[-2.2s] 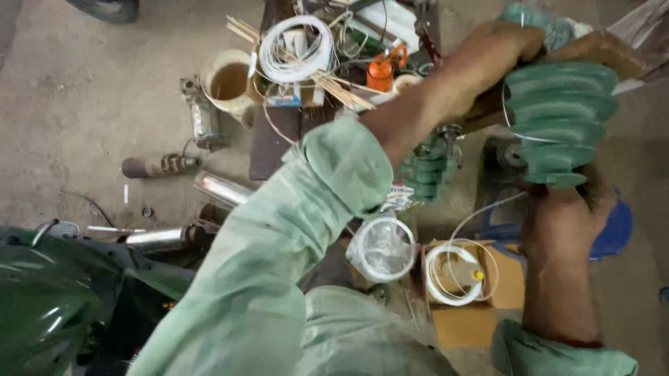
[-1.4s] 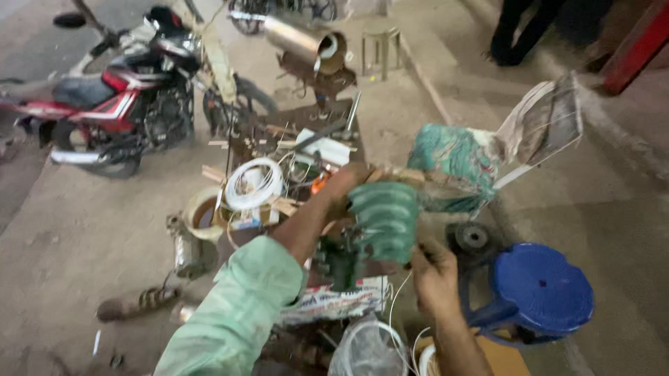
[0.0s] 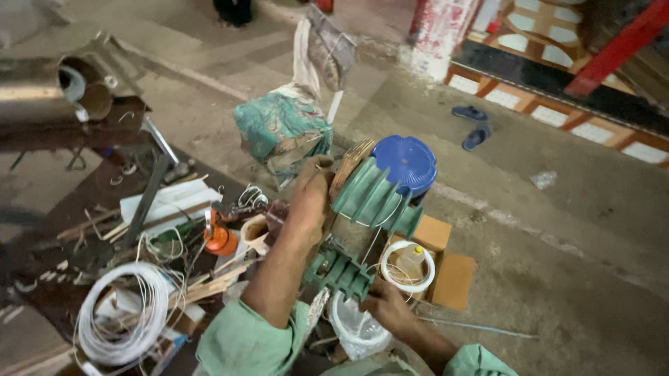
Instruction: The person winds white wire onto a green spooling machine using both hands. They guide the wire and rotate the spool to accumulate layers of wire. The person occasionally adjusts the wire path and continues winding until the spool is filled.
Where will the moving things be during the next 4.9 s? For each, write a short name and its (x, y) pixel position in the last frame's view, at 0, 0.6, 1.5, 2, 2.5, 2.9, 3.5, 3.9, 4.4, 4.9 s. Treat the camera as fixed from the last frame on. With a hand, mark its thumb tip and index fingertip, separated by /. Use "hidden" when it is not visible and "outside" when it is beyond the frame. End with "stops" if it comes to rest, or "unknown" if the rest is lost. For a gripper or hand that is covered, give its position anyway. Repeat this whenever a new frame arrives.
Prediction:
white winding wire: (371, 245) (398, 291) (378, 189) (426, 179) (392, 219) (374, 241) (371, 238) (373, 236) (370, 237) (367, 248)
left hand: (326, 174)/(334, 158) (337, 189)/(341, 174) (332, 188)/(341, 177) (338, 183)/(344, 175) (343, 173)/(347, 163) (329, 187)/(339, 173) (328, 179)/(337, 170) stops
right hand: (358, 297)/(355, 297) (353, 319)/(359, 331) (415, 163)/(429, 158) (457, 162)/(469, 164) (389, 239)/(390, 243) (368, 254)/(369, 263) (345, 303)/(354, 304) (417, 175)/(425, 179) (363, 296)/(363, 292) (373, 249)/(375, 252)

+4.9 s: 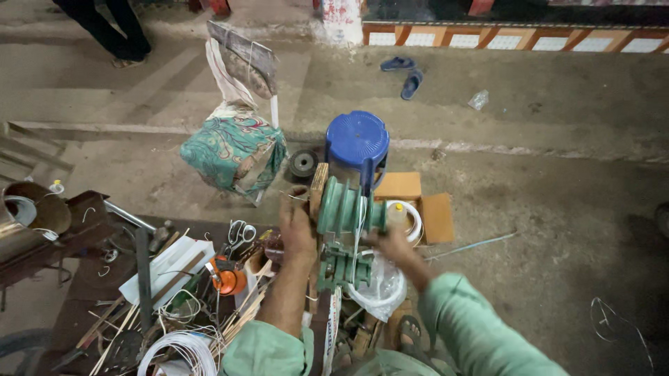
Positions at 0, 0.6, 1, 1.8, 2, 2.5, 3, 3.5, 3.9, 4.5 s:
right hand: (363, 234)/(365, 235) (370, 183)/(378, 178) (359, 312)/(366, 313) (367, 298)/(374, 296) (386, 180)/(389, 173) (371, 297)/(375, 293) (356, 292)/(362, 294) (370, 197)/(381, 190) (374, 283)/(375, 278) (367, 318)/(373, 315)

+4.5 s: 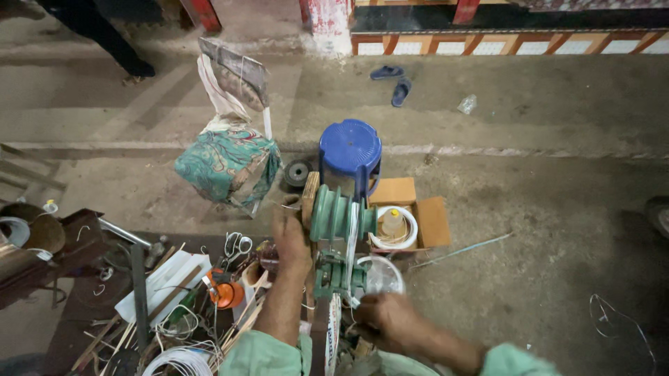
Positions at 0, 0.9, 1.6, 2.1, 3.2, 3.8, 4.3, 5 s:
right hand: (365, 325)/(371, 322) (376, 224)/(377, 219) (378, 203)/(384, 196) (366, 316)/(370, 308) (360, 256)/(362, 254) (366, 219)/(370, 217) (371, 208)/(374, 202) (380, 204)/(375, 199)

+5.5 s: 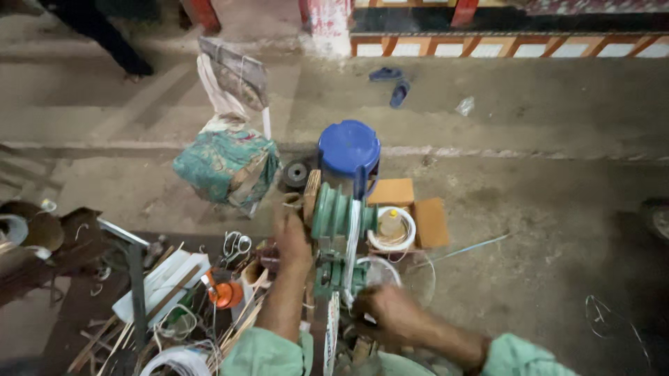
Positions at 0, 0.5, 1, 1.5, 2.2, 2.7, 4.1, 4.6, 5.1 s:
right hand: (365, 318)/(367, 313) (357, 286)/(357, 283) (362, 209)/(370, 211) (382, 209)/(377, 201) (374, 189)/(376, 183) (375, 269)/(372, 262) (374, 231)/(373, 227) (357, 324)/(365, 320) (361, 282)/(359, 280)

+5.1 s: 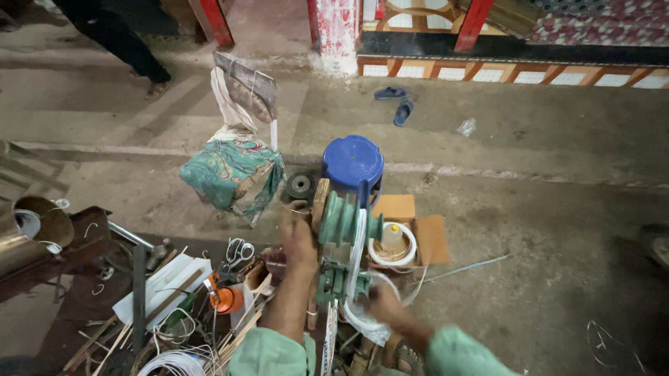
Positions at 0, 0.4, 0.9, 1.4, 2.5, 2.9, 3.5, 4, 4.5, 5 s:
right hand: (362, 292)/(360, 290) (379, 206)/(379, 198) (362, 317)/(364, 315) (363, 288)/(357, 290) (375, 215)/(377, 205) (349, 334)/(357, 334) (352, 308)/(357, 303) (369, 219)/(372, 214) (384, 236)/(384, 226) (359, 336)/(364, 331)

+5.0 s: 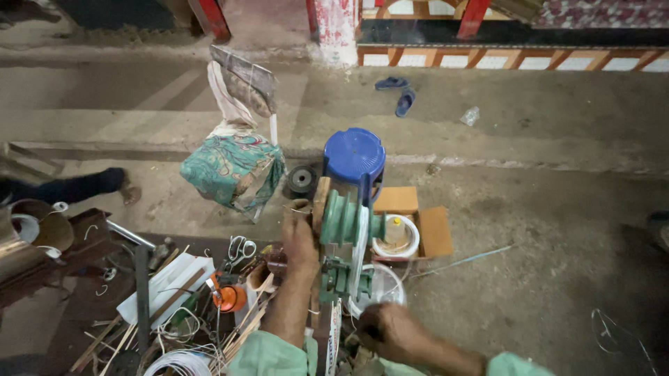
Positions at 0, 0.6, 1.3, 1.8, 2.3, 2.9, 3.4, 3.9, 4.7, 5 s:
left hand: (302, 214)/(306, 203) (301, 215)/(305, 203) (292, 237)/(298, 236) (364, 270)/(349, 254) (358, 268)/(352, 256) (357, 267)/(361, 267) (363, 265)/(363, 269) (358, 267)/(366, 272) (366, 269)/(369, 259) (347, 248)/(335, 219)
right hand: (364, 334)/(369, 329) (363, 309)/(361, 305) (367, 335)/(371, 330) (374, 344)/(372, 341) (373, 350)/(374, 345) (374, 352)/(372, 346) (379, 340)/(376, 333) (375, 274)/(369, 259) (380, 215)/(382, 210) (370, 227)/(378, 212)

